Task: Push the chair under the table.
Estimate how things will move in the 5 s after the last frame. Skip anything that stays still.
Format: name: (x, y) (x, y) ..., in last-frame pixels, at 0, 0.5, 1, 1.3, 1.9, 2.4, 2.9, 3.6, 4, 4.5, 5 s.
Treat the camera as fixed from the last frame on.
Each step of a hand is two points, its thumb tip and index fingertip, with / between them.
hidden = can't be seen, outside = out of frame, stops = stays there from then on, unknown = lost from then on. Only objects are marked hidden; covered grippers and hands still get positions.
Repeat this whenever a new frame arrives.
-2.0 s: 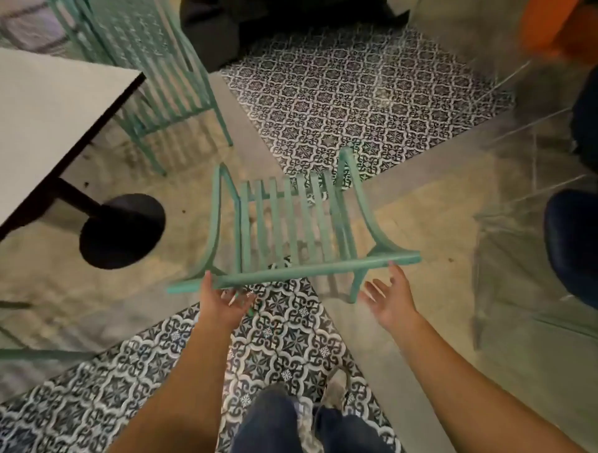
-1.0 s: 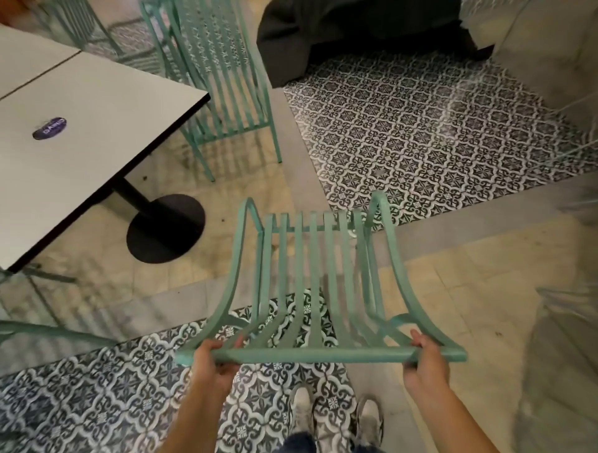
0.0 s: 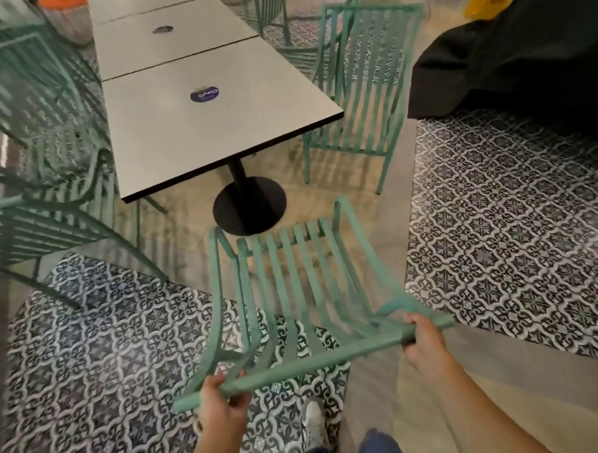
green slatted armchair: (299, 308) (319, 286) (320, 284) (319, 283) (308, 252) (284, 217) (269, 196) (264, 177) (263, 176) (262, 179) (232, 246)
left hand: (226, 374)/(223, 374) (259, 363)/(260, 365) (293, 357)/(264, 341) (322, 361)/(304, 354) (300, 318)/(288, 317) (272, 270)/(260, 274) (255, 240)/(244, 244) (245, 215)/(235, 220) (243, 210)/(235, 219) (246, 216)/(236, 220) (317, 156)/(311, 153)
right hand: (398, 319)/(407, 317) (412, 277)/(418, 270) (402, 272)/(400, 240) (401, 305)/(387, 289) (374, 272)/(385, 263) (340, 233)/(352, 226) (320, 206)/(333, 201) (306, 185)/(318, 182) (305, 184)/(316, 181) (305, 186)/(308, 178) (366, 154)/(371, 146)

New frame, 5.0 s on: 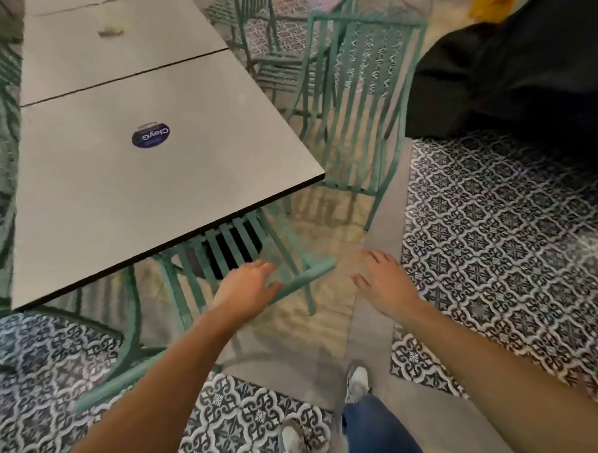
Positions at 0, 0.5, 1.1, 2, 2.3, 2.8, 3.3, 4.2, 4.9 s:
green slatted armchair: (290, 73) (290, 73) (290, 73) (290, 73) (290, 73) (290, 73) (307, 75) (309, 50) (288, 37)
left hand: (283, 277)/(277, 262) (417, 208)/(406, 197) (460, 98)/(447, 95) (458, 24)/(459, 28) (424, 2)/(426, 9) (395, 4)/(393, 16) (347, 8)/(347, 22) outside outside/(350, 10)
right hand: (352, 269)/(360, 250) (463, 225)/(463, 209) (514, 103)/(518, 100) (487, 12)/(480, 18) outside/(447, 1) outside outside outside outside

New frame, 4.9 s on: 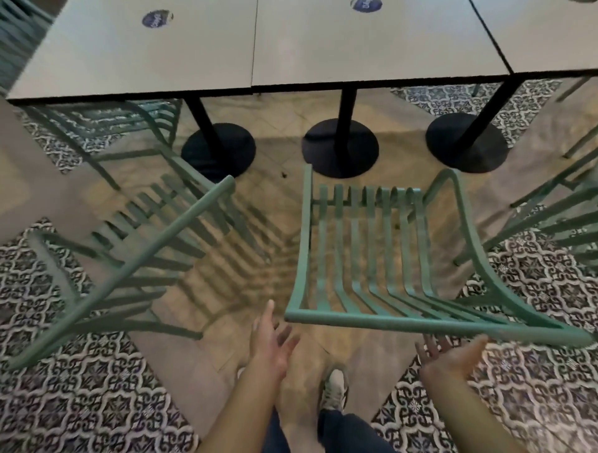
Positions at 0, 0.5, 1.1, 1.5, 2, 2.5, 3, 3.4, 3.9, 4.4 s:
green slatted armchair: (140, 257) (140, 257) (157, 252) (171, 241) (205, 214) (212, 191) (215, 185) stops
left hand: (275, 300)/(277, 307) (86, 315)/(112, 315) (49, 334)/(59, 325) (51, 323)/(57, 316) (79, 250)/(87, 245) (81, 201)/(88, 202) (90, 192)/(99, 193) (88, 194)/(95, 194) (84, 193)/(87, 191) (79, 193)/(85, 191)
right hand: (482, 331)/(452, 324) (253, 319)/(256, 326) (202, 187)/(226, 198) (218, 200)/(229, 201) (253, 199)/(266, 202) (245, 184)/(259, 190) (246, 173)/(258, 178) (246, 176)/(258, 181) (240, 177)/(254, 185) (235, 180)/(250, 187)

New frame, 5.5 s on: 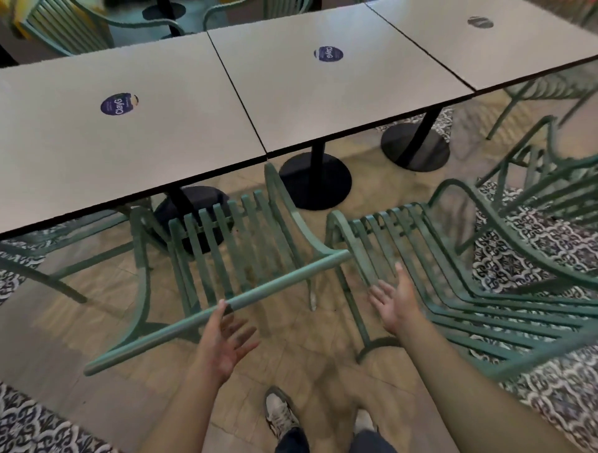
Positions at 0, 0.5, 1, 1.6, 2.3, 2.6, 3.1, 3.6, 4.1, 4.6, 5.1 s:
green slatted armchair: (439, 280) (439, 280) (446, 287) (445, 285) (437, 257) (426, 221) (412, 198) (404, 190) (411, 192) (410, 192) (406, 196)
left hand: (227, 302)/(239, 314) (403, 357)/(392, 367) (461, 360)/(478, 367) (488, 344)/(479, 353) (479, 315)/(484, 316) (464, 257)/(468, 258) (441, 216)/(445, 216) (432, 200)/(422, 206) (438, 202)/(438, 202) (436, 203)/(428, 209) (431, 206)/(417, 216)
right hand: (395, 265)/(391, 271) outside/(589, 309) outside outside (594, 253)/(597, 252) (565, 203)/(574, 201) (534, 169)/(540, 166) (523, 157)/(523, 159) (530, 160)/(530, 163) (531, 162)/(530, 163) (530, 164)/(524, 171)

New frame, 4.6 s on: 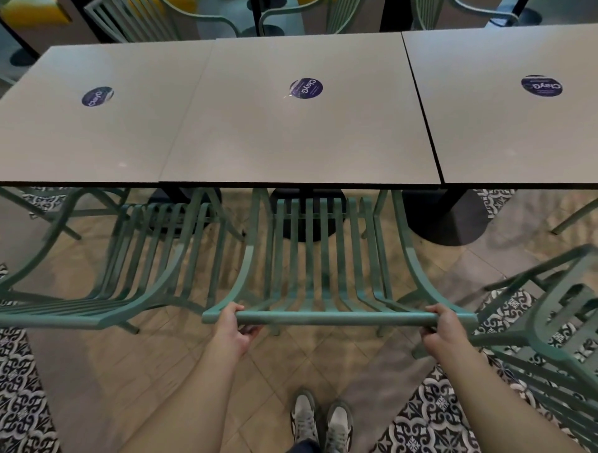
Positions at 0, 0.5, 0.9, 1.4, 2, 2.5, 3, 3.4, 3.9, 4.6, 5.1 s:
green slatted armchair: (556, 332) (556, 332) (556, 332) (556, 332) outside outside outside outside outside outside outside
left hand: (248, 308)/(247, 309) (241, 308)/(240, 310) (260, 301)/(262, 314) (436, 338)/(416, 338) outside/(561, 366) (589, 376)/(595, 379) outside outside outside outside outside
right hand: (423, 309)/(429, 309) (419, 311)/(426, 314) (455, 320)/(445, 318) outside outside outside outside outside outside outside outside

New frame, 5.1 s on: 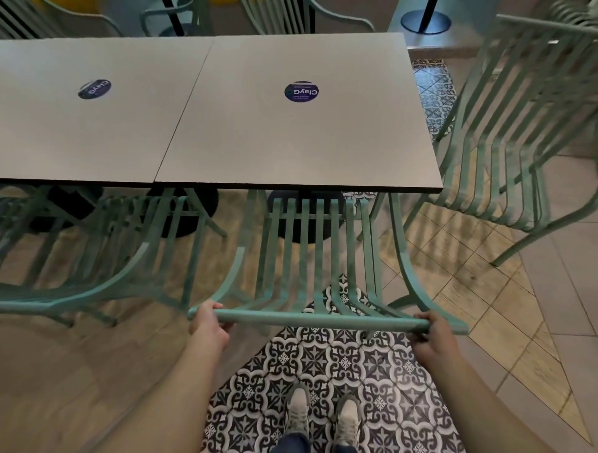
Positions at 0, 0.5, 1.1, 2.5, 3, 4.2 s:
left hand: (224, 307)/(219, 305) (228, 307)/(223, 307) (218, 282)/(206, 278) outside outside outside
right hand: (416, 313)/(417, 316) (418, 311)/(421, 314) (455, 304)/(475, 311) outside outside outside

